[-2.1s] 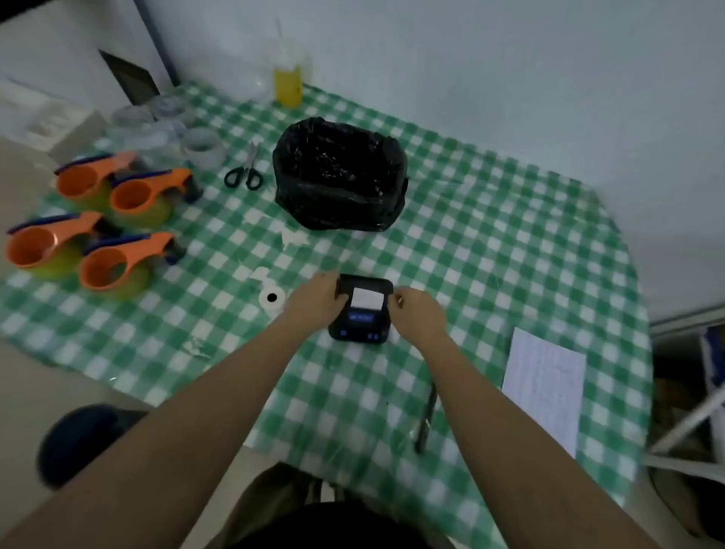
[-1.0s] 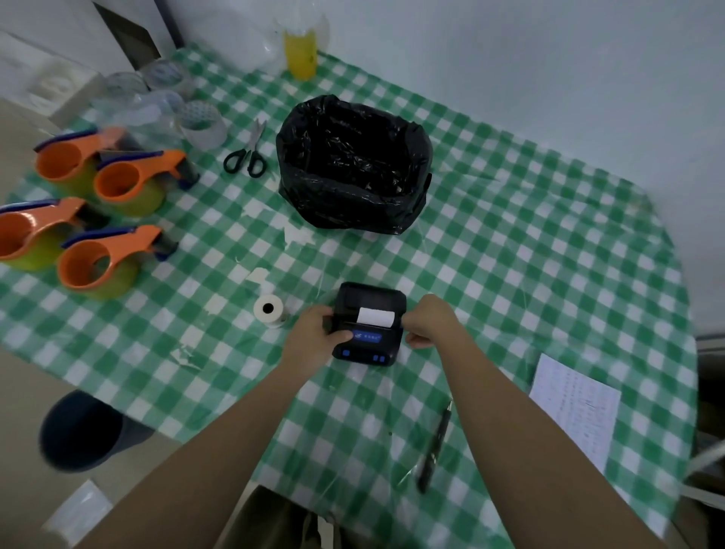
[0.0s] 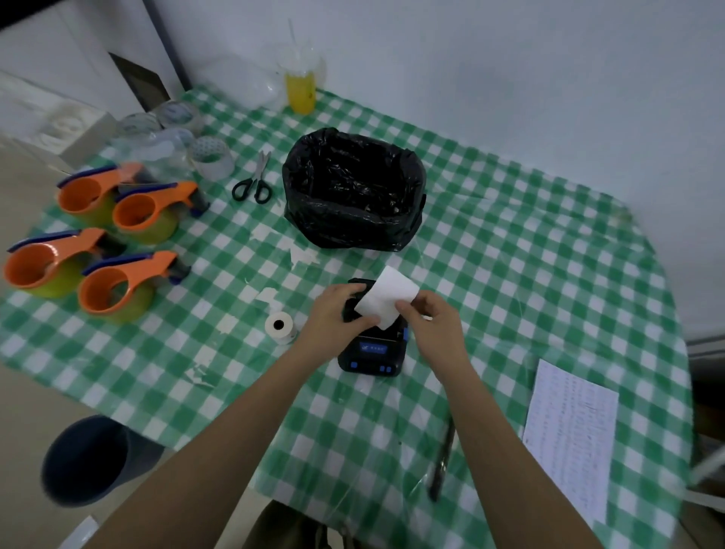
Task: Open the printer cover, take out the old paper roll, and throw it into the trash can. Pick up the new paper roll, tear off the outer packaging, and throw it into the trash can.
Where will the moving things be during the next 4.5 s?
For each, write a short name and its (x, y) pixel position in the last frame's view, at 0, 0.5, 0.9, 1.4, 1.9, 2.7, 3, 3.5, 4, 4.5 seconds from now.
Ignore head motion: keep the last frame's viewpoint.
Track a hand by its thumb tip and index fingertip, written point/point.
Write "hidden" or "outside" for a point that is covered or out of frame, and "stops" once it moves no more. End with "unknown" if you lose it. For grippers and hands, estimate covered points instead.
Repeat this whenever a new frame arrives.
small used white paper roll: (384, 298) (366, 164) (364, 188) stops
full white paper roll: (281, 327) (281, 327) (281, 327) (282, 325) (363, 317) (389, 310) (390, 308) (394, 277) (419, 213) (425, 214)
red and white wrapper seal: hidden hidden hidden hidden (365, 309) (378, 308) (377, 305) (370, 262) (367, 185) hidden
left hand: (375, 316)/(367, 290) (368, 172)/(360, 182) (327, 244)/(321, 234) (291, 336)/(283, 312) (359, 323)/(361, 289) (375, 299)/(375, 293) (374, 292)/(376, 288) (355, 248)/(363, 252) (365, 174)/(363, 178) (417, 202)/(414, 200)
right hand: (400, 302)/(399, 302) (409, 195)/(404, 195) (387, 237)/(379, 237) (368, 307)/(361, 302) (380, 316)/(375, 295) (396, 317)/(400, 288) (394, 313)/(402, 287) (409, 270)/(412, 269) (430, 214)/(439, 216) (433, 223)/(434, 229)

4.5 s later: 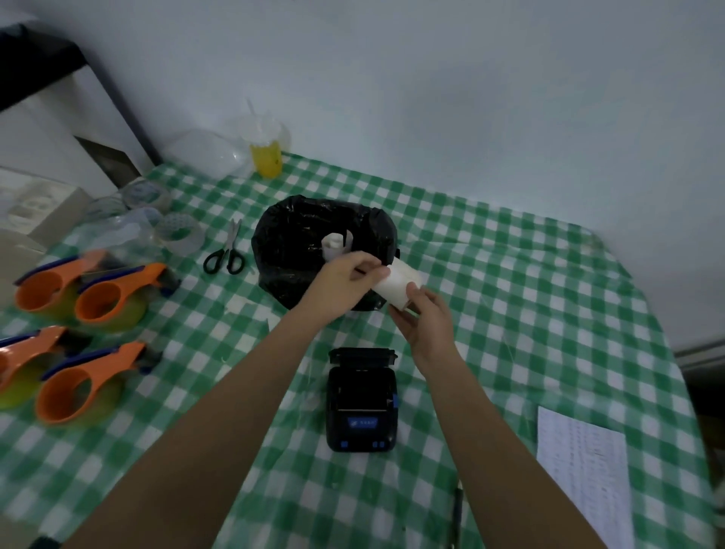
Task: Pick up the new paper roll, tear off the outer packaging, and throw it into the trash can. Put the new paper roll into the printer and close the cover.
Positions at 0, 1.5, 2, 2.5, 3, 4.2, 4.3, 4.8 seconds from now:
full white paper roll: (397, 283) (394, 373) (380, 390) (372, 391) (364, 391) (357, 394) (355, 400) hidden
left hand: (388, 270)/(386, 266) (379, 374)/(385, 341) (375, 405)/(377, 363) (356, 404)/(356, 368) (337, 359)/(342, 343) (337, 376)/(341, 367) (335, 388)/(341, 372) (347, 427)/(345, 382)
right hand: (407, 287)/(409, 291) (407, 382)/(398, 344) (368, 400)/(385, 376) (371, 404)/(377, 378) (363, 398)/(368, 375) (381, 430)/(372, 420) (380, 426)/(371, 418) (368, 424)/(366, 386)

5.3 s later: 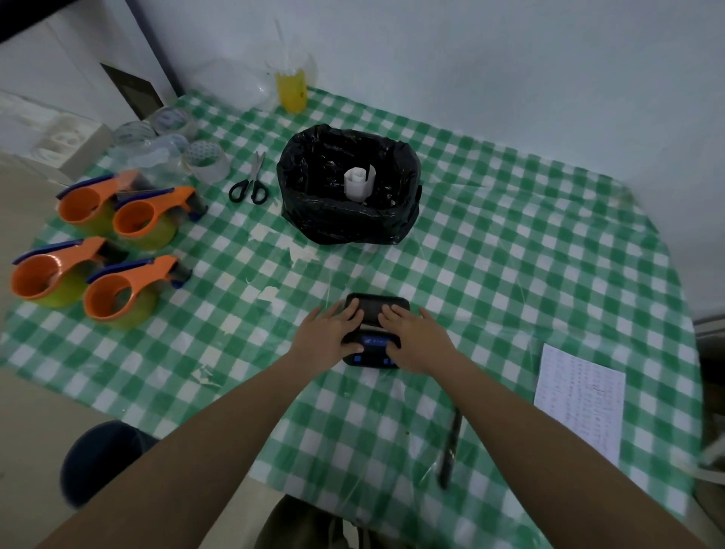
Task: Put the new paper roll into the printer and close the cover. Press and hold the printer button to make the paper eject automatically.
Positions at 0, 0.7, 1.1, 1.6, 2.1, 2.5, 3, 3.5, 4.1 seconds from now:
left hand: (361, 343)/(361, 307) (353, 359)/(344, 318) stops
right hand: (386, 339)/(380, 309) (400, 346)/(408, 337) stops

